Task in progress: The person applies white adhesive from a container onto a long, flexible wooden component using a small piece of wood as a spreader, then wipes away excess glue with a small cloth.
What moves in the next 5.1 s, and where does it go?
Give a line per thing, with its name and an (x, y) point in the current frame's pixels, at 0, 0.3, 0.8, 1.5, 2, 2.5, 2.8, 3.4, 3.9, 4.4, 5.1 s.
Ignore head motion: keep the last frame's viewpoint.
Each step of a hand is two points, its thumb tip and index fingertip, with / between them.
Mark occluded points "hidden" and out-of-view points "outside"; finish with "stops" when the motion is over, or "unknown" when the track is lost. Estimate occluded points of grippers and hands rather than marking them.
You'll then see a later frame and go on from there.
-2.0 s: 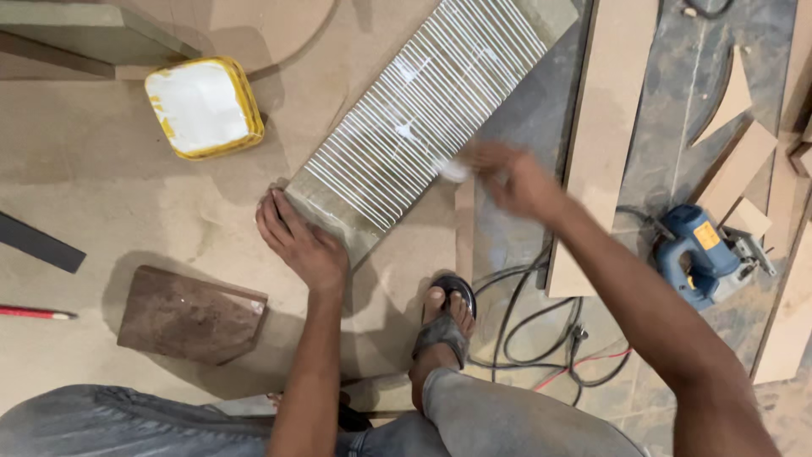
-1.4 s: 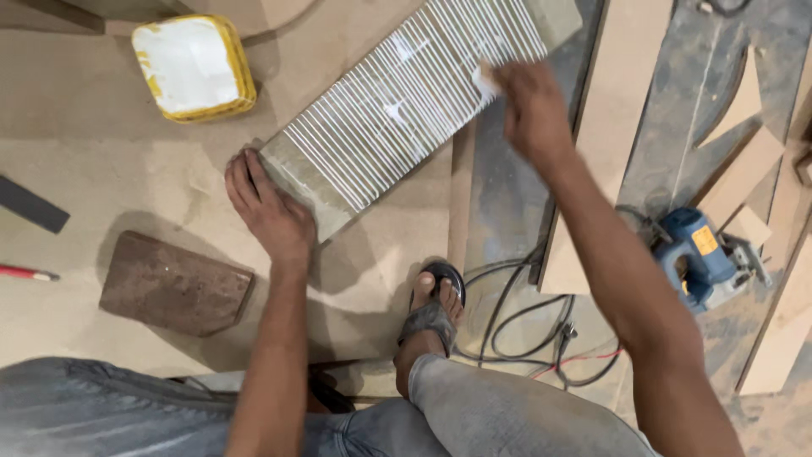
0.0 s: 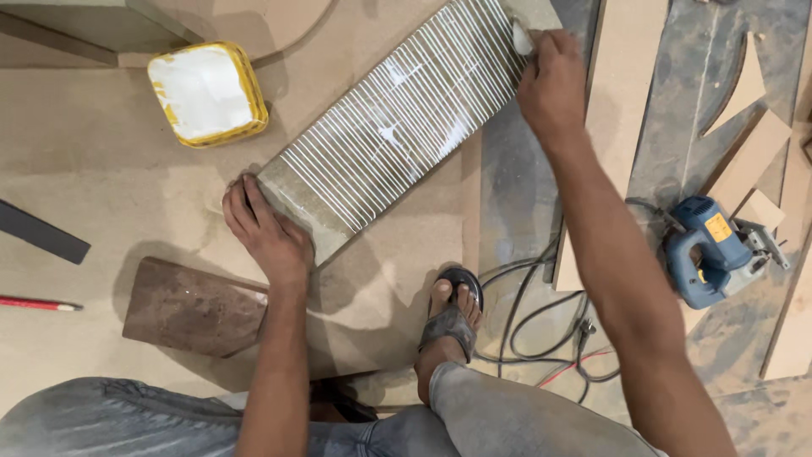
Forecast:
long grooved flexible wooden board: (406, 114) (409, 126) (409, 131) (385, 122) (373, 108) stops
small flat wooden glue spreader: (523, 39) (515, 81) (408, 152) (416, 40) (404, 58) (393, 76) (412, 75) (383, 126) hidden hidden (364, 185)
left hand: (276, 214)/(249, 175) (278, 219)/(251, 179) (300, 253)/(264, 219) (274, 242)/(254, 220) (274, 242)/(254, 219) (268, 240)/(250, 217) (270, 240)/(251, 218) (266, 218)/(243, 194) (265, 214)/(244, 192) (262, 213)/(242, 190) (265, 220)/(243, 193)
right hand: (536, 64)/(531, 38) (527, 116)/(526, 83) (434, 160)/(420, 135) (438, 49)/(419, 26) (454, 16)/outside (417, 111)/(405, 93) (434, 96)/(412, 68) (419, 157)/(395, 129) unknown

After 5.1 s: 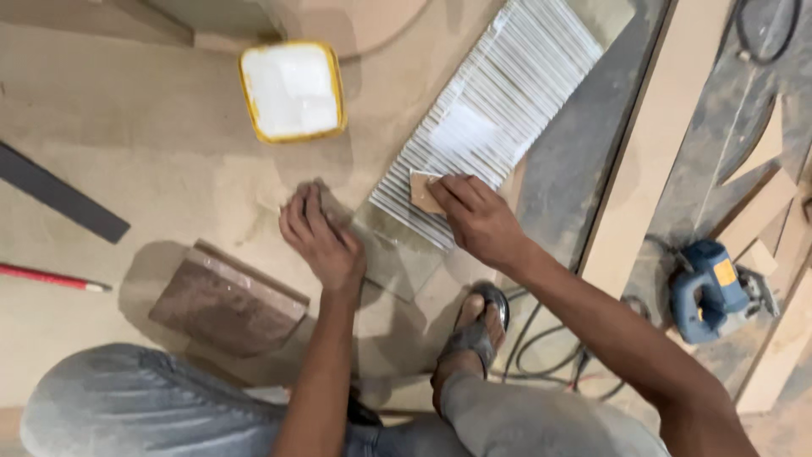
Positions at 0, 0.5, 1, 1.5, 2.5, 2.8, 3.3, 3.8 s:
long grooved flexible wooden board: (486, 114) (486, 114) (486, 114) (486, 114) (486, 114) (486, 114) (552, 109) (592, 127)
small flat wooden glue spreader: (428, 192) (483, 91) (475, 107) (469, 121) (521, 107) (446, 197) (541, 202) (596, 198)
left hand: (328, 212)/(312, 182) (328, 206)/(310, 181) (329, 203)/(312, 179) (325, 202)/(308, 176) (323, 203)/(307, 178) (325, 198)/(311, 172) (429, 276)/(360, 211) (429, 312)/(352, 204)
right hand: (466, 183)/(452, 164) (490, 129)/(479, 102) (560, 7)/outside (488, 150)/(481, 129) (523, 129)/(517, 112) (472, 218)/(461, 194) (545, 216)/(535, 210) (598, 213)/(593, 221)

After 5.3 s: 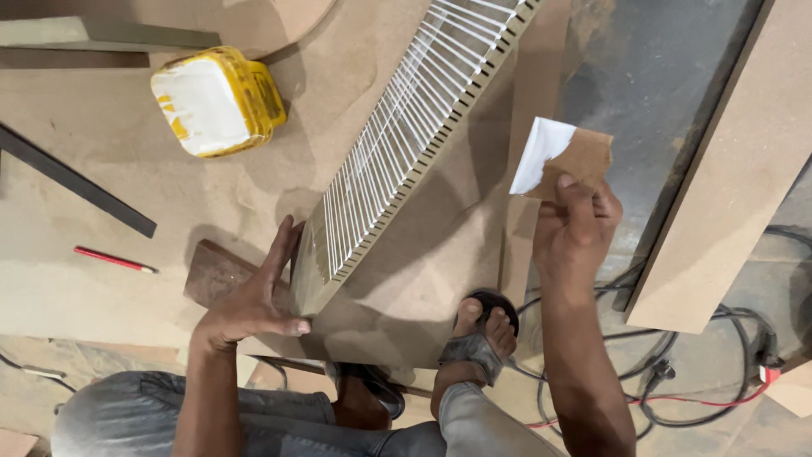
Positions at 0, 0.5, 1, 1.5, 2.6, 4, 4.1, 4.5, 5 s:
long grooved flexible wooden board: (419, 108) (424, 115) (432, 100) (385, 85) (411, 113) (460, 112) stops
small flat wooden glue spreader: (562, 161) (557, 171) (568, 172) (564, 175) (558, 169) (599, 141) (614, 131) (652, 134) (658, 129)
yellow tub of white glue: (217, 103) (217, 103) (217, 103) (217, 103) (217, 103) (388, 87) (415, 70) (443, 64) (442, 63)
left hand: (306, 333)/(287, 219) (314, 335)/(281, 220) (382, 316)/(297, 228) (296, 303)/(273, 199) (397, 298)/(306, 240) (351, 95)/(398, 37) (368, 95)/(453, 34) (449, 122)/(501, 59) (452, 115)/(501, 63)
right hand: (568, 182)/(562, 167) (561, 190)/(569, 164) (573, 192)/(587, 148) (572, 197)/(585, 154) (570, 191)/(581, 147) (607, 161)/(622, 134) (620, 153)/(633, 127) (654, 159)/(669, 133) (661, 155)/(679, 127)

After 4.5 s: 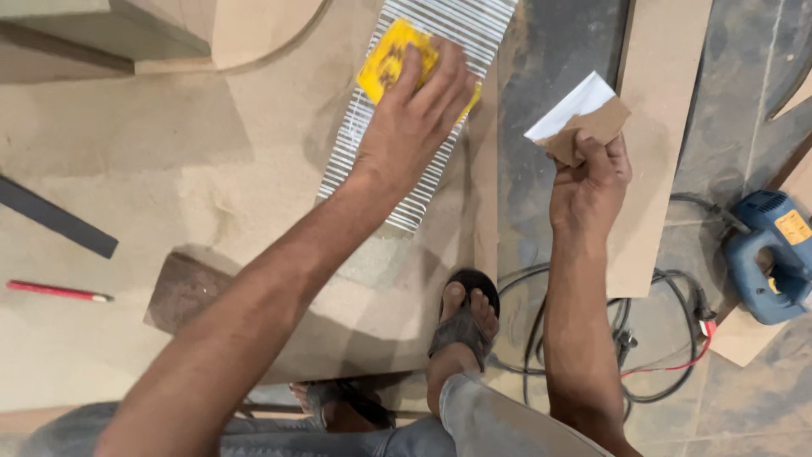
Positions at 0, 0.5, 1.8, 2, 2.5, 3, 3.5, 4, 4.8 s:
small flat wooden glue spreader: (579, 119) (582, 115) (593, 113) (595, 116) (601, 124) (606, 117) (612, 122) (631, 129) (483, 93)
yellow tub of white glue: (412, 74) (414, 69) (416, 59) (400, 85) (427, 107) (455, 87) (442, 66) (437, 3) (402, 78)
left hand: (419, 123)/(458, 67) (423, 115)/(460, 67) (422, 127)/(458, 81) (431, 112)/(442, 78) (442, 132)/(462, 105) (449, 103)/(482, 64) (458, 102)/(475, 80) (463, 55)/(475, 38) (363, 109)/(400, 20)
right hand: (584, 138)/(591, 118) (588, 134)/(597, 112) (601, 132)/(609, 110) (601, 134)/(611, 111) (604, 138)/(621, 107) (611, 136)/(621, 111) (620, 137)/(631, 111) (636, 151)/(649, 125) (503, 108)/(484, 88)

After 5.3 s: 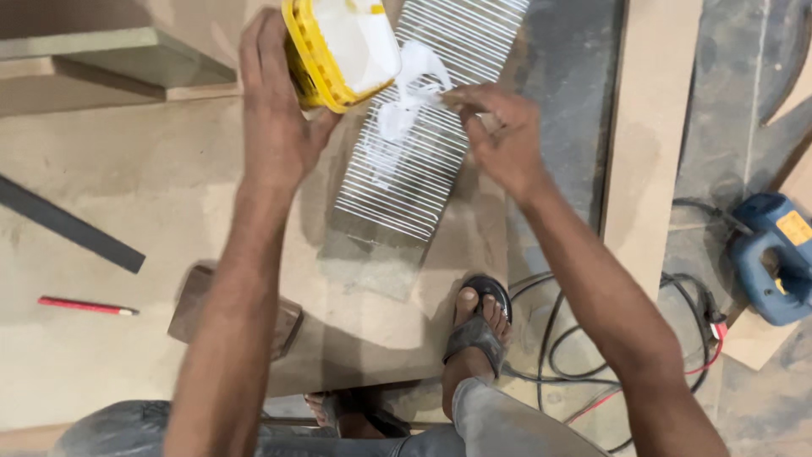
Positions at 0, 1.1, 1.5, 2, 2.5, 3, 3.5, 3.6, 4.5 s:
long grooved flexible wooden board: (429, 108) (429, 108) (429, 108) (429, 108) (429, 108) (412, 126) (394, 102) (389, 114) (392, 120)
small flat wooden glue spreader: (440, 99) outside outside (434, 80) (419, 54) (407, 114) (435, 53) outside (422, 94)
yellow tub of white glue: (340, 48) (214, 131) stops
left hand: (348, 102)/(280, 20) (281, 190)/(280, 172) (291, 194)/(286, 165) (289, 195)/(281, 166) (353, 276)/(300, 243) (404, 302)/(311, 270) (327, 243)/(280, 231) (314, 247)/(279, 236) (350, 248)/(276, 247)
right hand: (470, 116)/(445, 98) outside outside (449, 99)/(432, 72) (447, 77)/(426, 54) (443, 127)/(421, 112) (460, 73)/(440, 54) (464, 12)/outside (443, 115)/(431, 89)

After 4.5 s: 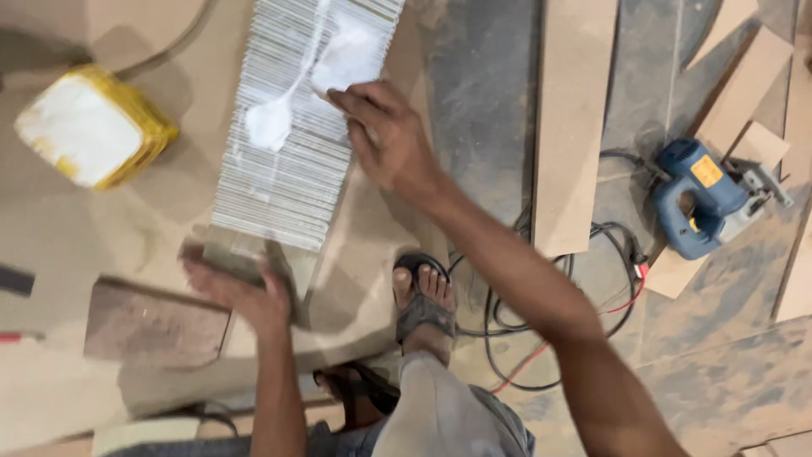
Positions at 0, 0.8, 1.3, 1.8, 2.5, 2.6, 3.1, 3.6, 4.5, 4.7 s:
long grooved flexible wooden board: (304, 108) (288, 40) (260, 55) (243, 53) (271, 87) (262, 90) (227, 194) (202, 189) (111, 124) (105, 138)
small flat wooden glue spreader: (330, 98) outside outside (382, 28) outside (414, 11) (411, 168) outside (369, 6) (352, 1)
left hand: (269, 251)/(183, 257) (289, 301)/(195, 225) (281, 308)/(202, 224) (276, 300)/(202, 216) (285, 303)/(201, 219) (288, 306)/(200, 222) (307, 306)/(205, 238) (253, 262)/(196, 260) (239, 253)/(183, 247) (239, 254)/(182, 249)
right hand: (355, 120)/(339, 92) outside outside (400, 25)/outside outside outside (439, 164)/(413, 139) outside (397, 45)/(370, 20) (386, 8)/outside

